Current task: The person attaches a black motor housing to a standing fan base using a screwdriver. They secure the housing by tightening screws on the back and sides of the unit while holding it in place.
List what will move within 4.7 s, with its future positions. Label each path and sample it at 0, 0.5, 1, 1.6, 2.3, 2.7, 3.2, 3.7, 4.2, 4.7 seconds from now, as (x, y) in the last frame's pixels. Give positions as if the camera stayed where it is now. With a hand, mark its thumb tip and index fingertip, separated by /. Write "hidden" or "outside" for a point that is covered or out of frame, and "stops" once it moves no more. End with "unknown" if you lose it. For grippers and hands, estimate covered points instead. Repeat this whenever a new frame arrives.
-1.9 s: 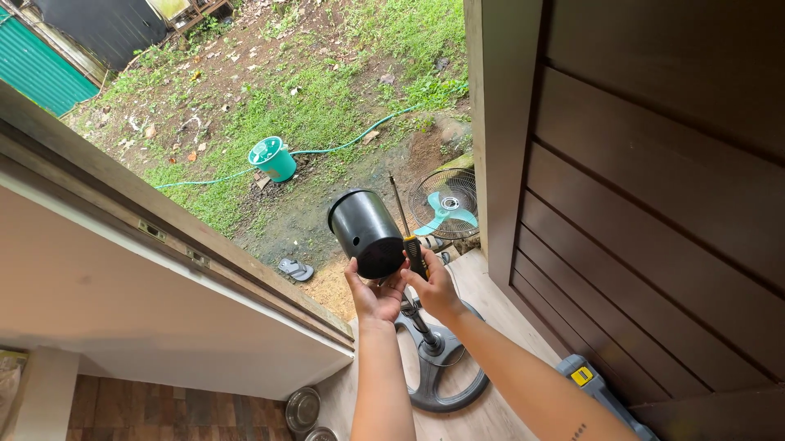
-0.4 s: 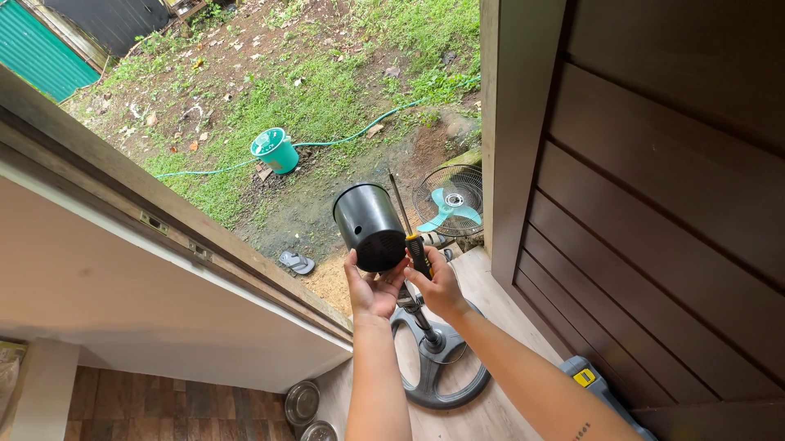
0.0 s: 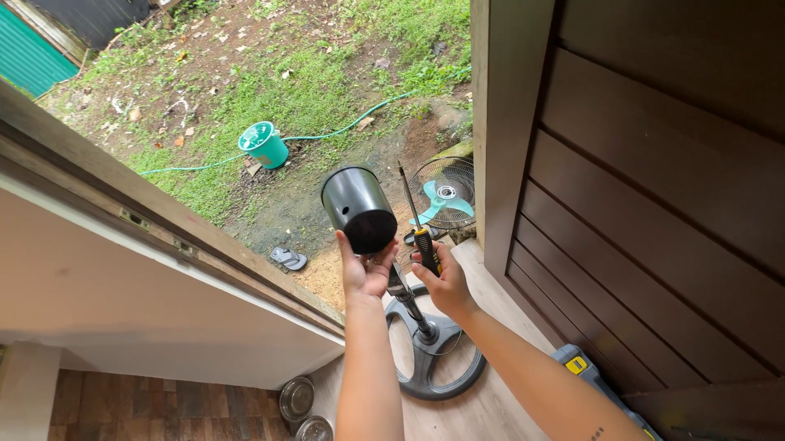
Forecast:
black cylindrical fan motor housing: (358, 209) (353, 192) (346, 171) (335, 148) (329, 128) (327, 129) (332, 132) (319, 148) (302, 150) (306, 133)
black and yellow screwdriver: (417, 222) (434, 237) (375, 175) (337, 122) (333, 104) (327, 108) (325, 107) (323, 121) (308, 127) (328, 112)
left hand: (336, 234)/(374, 237) (325, 211)/(367, 218) (321, 186)/(365, 192) (335, 172)/(331, 184) (373, 184)/(356, 169) (377, 184)/(360, 174) (375, 190)/(359, 179) (370, 198)/(339, 186) (339, 168)/(288, 144) (335, 146)/(289, 121)
right hand: (414, 266)/(418, 250) (435, 274)/(440, 266) (372, 196)/(383, 181) (344, 141)/(351, 128) (333, 122)/(344, 113) (330, 121)/(340, 118) (329, 123)/(343, 123) (326, 140)/(335, 135) (313, 144)/(322, 136) (328, 131)/(329, 123)

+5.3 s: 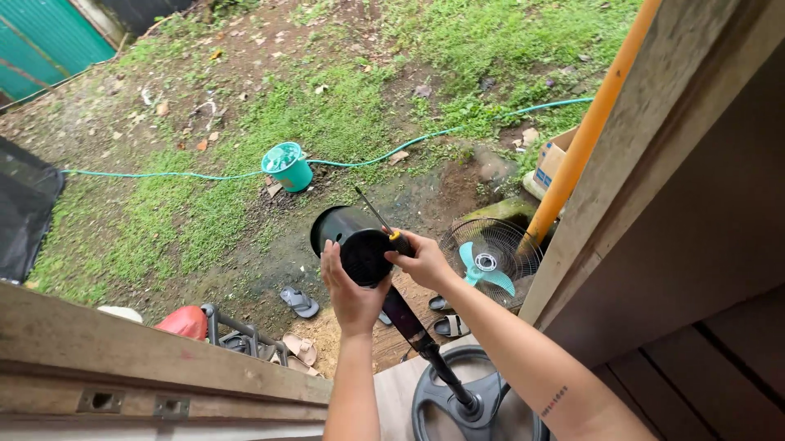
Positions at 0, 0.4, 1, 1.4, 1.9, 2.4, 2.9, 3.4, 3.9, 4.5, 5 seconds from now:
left hand: (391, 270)/(336, 243) (391, 269)/(337, 241) (394, 266)/(342, 236) (392, 265)/(341, 236) (390, 267)/(335, 238) (389, 267)/(334, 239) (376, 273)/(321, 251) (314, 245)/(310, 231) (312, 237)/(313, 225) (320, 236)/(317, 223) (323, 236)/(317, 222)
right hand: (387, 255)/(385, 230) (387, 257)/(386, 228) (390, 254)/(390, 225) (388, 256)/(388, 225) (384, 258)/(386, 227) (384, 258)/(387, 227) (383, 259)/(381, 229) (382, 254)/(384, 227) (386, 254)/(384, 228) (377, 272)/(389, 219) (383, 268)/(398, 215)

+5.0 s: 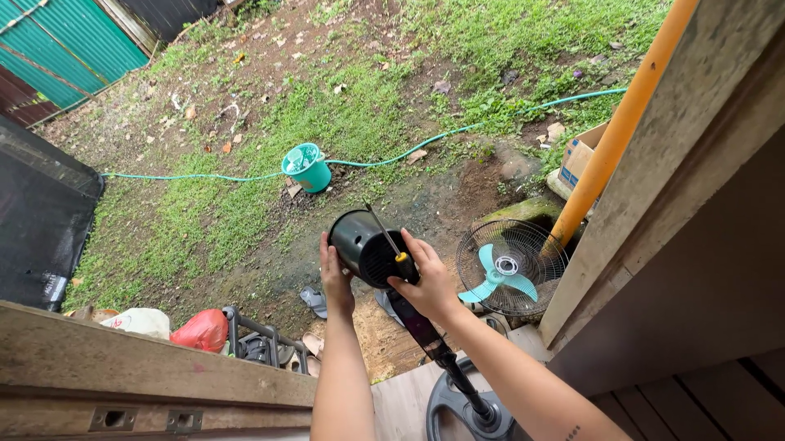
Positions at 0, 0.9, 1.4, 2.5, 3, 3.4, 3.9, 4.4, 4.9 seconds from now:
black cylindrical fan motor housing: (367, 249) (374, 248) (345, 254) (343, 247) (350, 245) (353, 246) (352, 248) (359, 247) (361, 249)
black and yellow screwdriver: (396, 249) (389, 246) (366, 252) (359, 243) (367, 242) (427, 263) (422, 286) (421, 283) (404, 280)
left hand: (329, 248)/(324, 232) (336, 245)/(333, 231) (305, 250)/(305, 235) (350, 277)/(306, 246) (357, 273)/(314, 242) (361, 274)/(317, 244) (360, 276)/(317, 244) (366, 276)/(324, 245) (370, 277)/(324, 245)
right hand: (389, 283)/(404, 227) (386, 299)/(404, 222) (360, 299)/(369, 232) (355, 291)/(366, 224) (362, 289)/(374, 221) (439, 297)/(435, 265) (451, 310)/(432, 268) (457, 308)/(433, 265) (421, 313)/(414, 290)

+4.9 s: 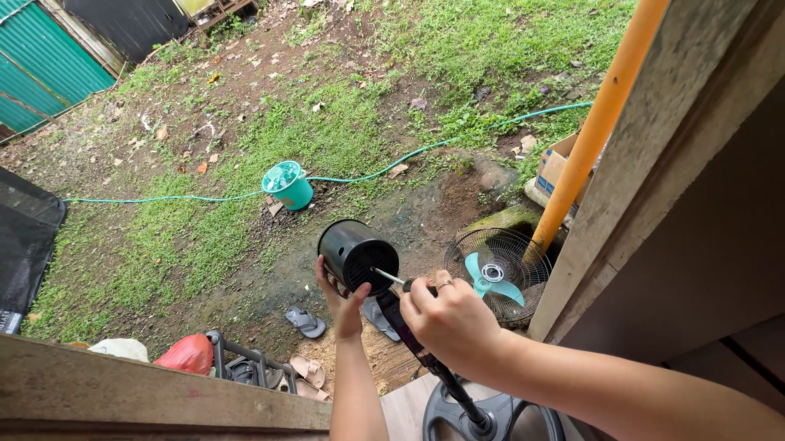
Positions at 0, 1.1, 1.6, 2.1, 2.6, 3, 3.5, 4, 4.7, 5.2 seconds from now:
black cylindrical fan motor housing: (358, 258) (357, 256) (360, 256) (361, 269) (361, 296) (372, 323) (421, 360) (445, 387) (458, 428) outside
black and yellow screwdriver: (406, 284) (409, 276) (409, 276) (417, 286) (421, 323) (446, 359) (499, 388) (522, 420) outside outside
left hand: (369, 285)/(321, 256) (367, 281)/(319, 254) (369, 282)/(318, 256) (372, 294)/(318, 264) (382, 312)/(324, 282) (398, 332)/(334, 299) (439, 358)/(370, 320) (456, 384)/(384, 340) (432, 355)/(381, 320) (425, 373)/(374, 330)
right hand: (424, 315)/(417, 293) (427, 301)/(422, 269) (432, 299)/(422, 275) (433, 313)/(441, 283) (445, 363)/(444, 329) (472, 395)/(481, 359) (529, 428)/(536, 393) outside/(555, 426) outside outside

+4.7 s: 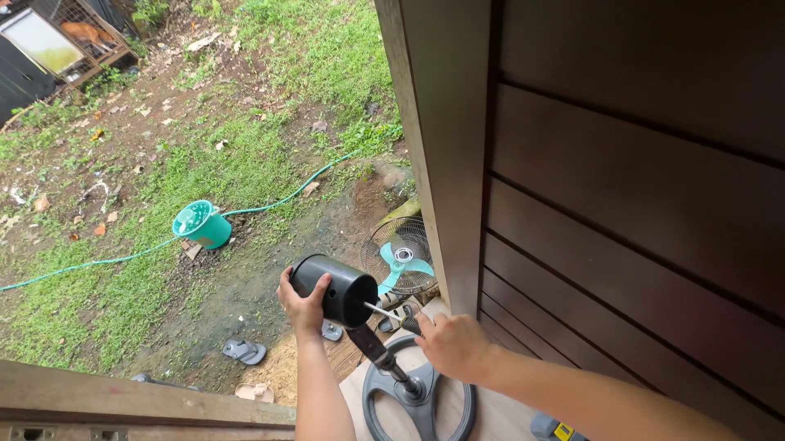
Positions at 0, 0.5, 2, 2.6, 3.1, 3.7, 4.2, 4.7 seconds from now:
black cylindrical fan motor housing: (334, 290) (327, 310) (330, 318) (330, 318) (318, 310) (319, 298) stops
black and yellow screwdriver: (404, 321) (397, 341) (402, 336) (390, 344) (374, 356) (376, 355) (375, 355) (380, 351)
left hand: (328, 276)/(290, 267) (324, 287)/(284, 274) (341, 426)/(333, 407) (371, 371)/(369, 354) (325, 301)/(286, 312) (332, 282)/(294, 301) (333, 283)/(296, 296) (335, 274)/(284, 255)
right hand: (420, 344)/(422, 318) (412, 352)/(413, 357) (411, 336)/(412, 340) (405, 361)/(407, 344) (400, 381)/(384, 353) (390, 387)/(394, 348) (379, 381)/(393, 354) (401, 383)/(396, 351)

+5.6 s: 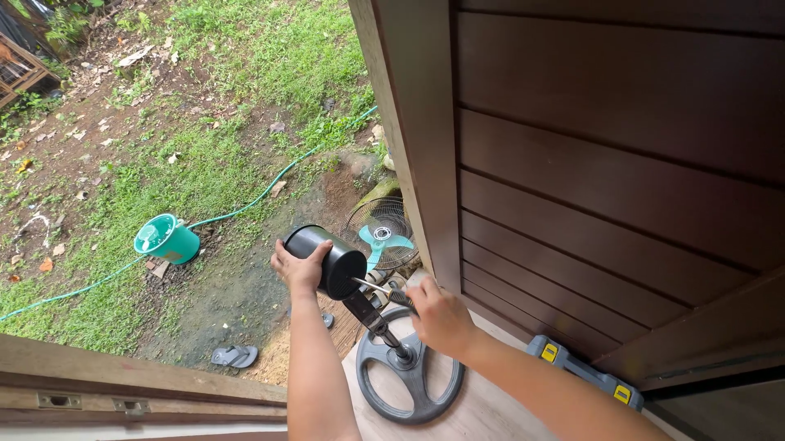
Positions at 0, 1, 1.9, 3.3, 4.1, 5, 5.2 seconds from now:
left hand: (332, 246)/(276, 241) (327, 241)/(273, 248) (319, 248)/(275, 273) (312, 265)/(327, 262) stops
right hand: (412, 316)/(408, 295) (410, 302)/(409, 286) (411, 308)/(409, 293) (408, 312)/(423, 292) (408, 324)/(413, 300) (405, 316)/(406, 313) (405, 328)/(406, 299)

